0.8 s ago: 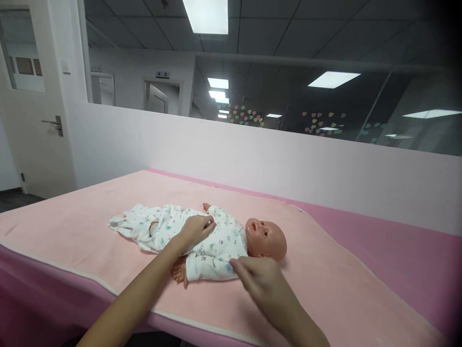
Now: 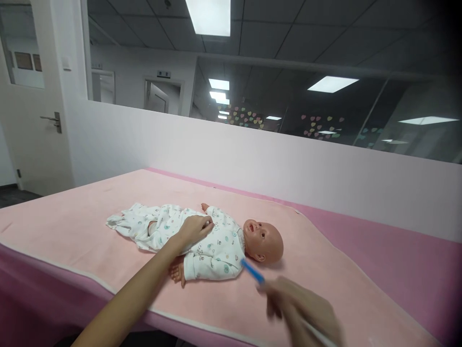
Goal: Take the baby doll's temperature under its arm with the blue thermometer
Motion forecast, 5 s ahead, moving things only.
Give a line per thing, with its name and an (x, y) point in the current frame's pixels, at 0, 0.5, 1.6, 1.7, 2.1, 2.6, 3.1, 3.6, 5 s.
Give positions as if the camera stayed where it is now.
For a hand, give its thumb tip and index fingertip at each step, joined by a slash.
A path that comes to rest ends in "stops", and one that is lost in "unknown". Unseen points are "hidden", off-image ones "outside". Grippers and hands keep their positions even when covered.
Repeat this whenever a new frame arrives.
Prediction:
blue-tipped thermometer: (283, 302) (288, 294) (276, 284) (276, 286) (277, 292) stops
left hand: (213, 223)/(209, 229) (212, 224)/(210, 228) (238, 236)/(236, 235) (237, 235)/(236, 234) (229, 229)/(233, 230) (231, 227)/(238, 229) (231, 233)/(239, 229) (230, 231)/(239, 229) (216, 229)/(221, 230)
right hand: (293, 315)/(270, 313) (281, 253)/(256, 285) (265, 271)/(264, 264) (254, 252)/(251, 249) (231, 226)/(226, 222) (236, 236)/(229, 225) (237, 237)/(230, 226) (235, 236)/(230, 226) (239, 236)/(231, 227)

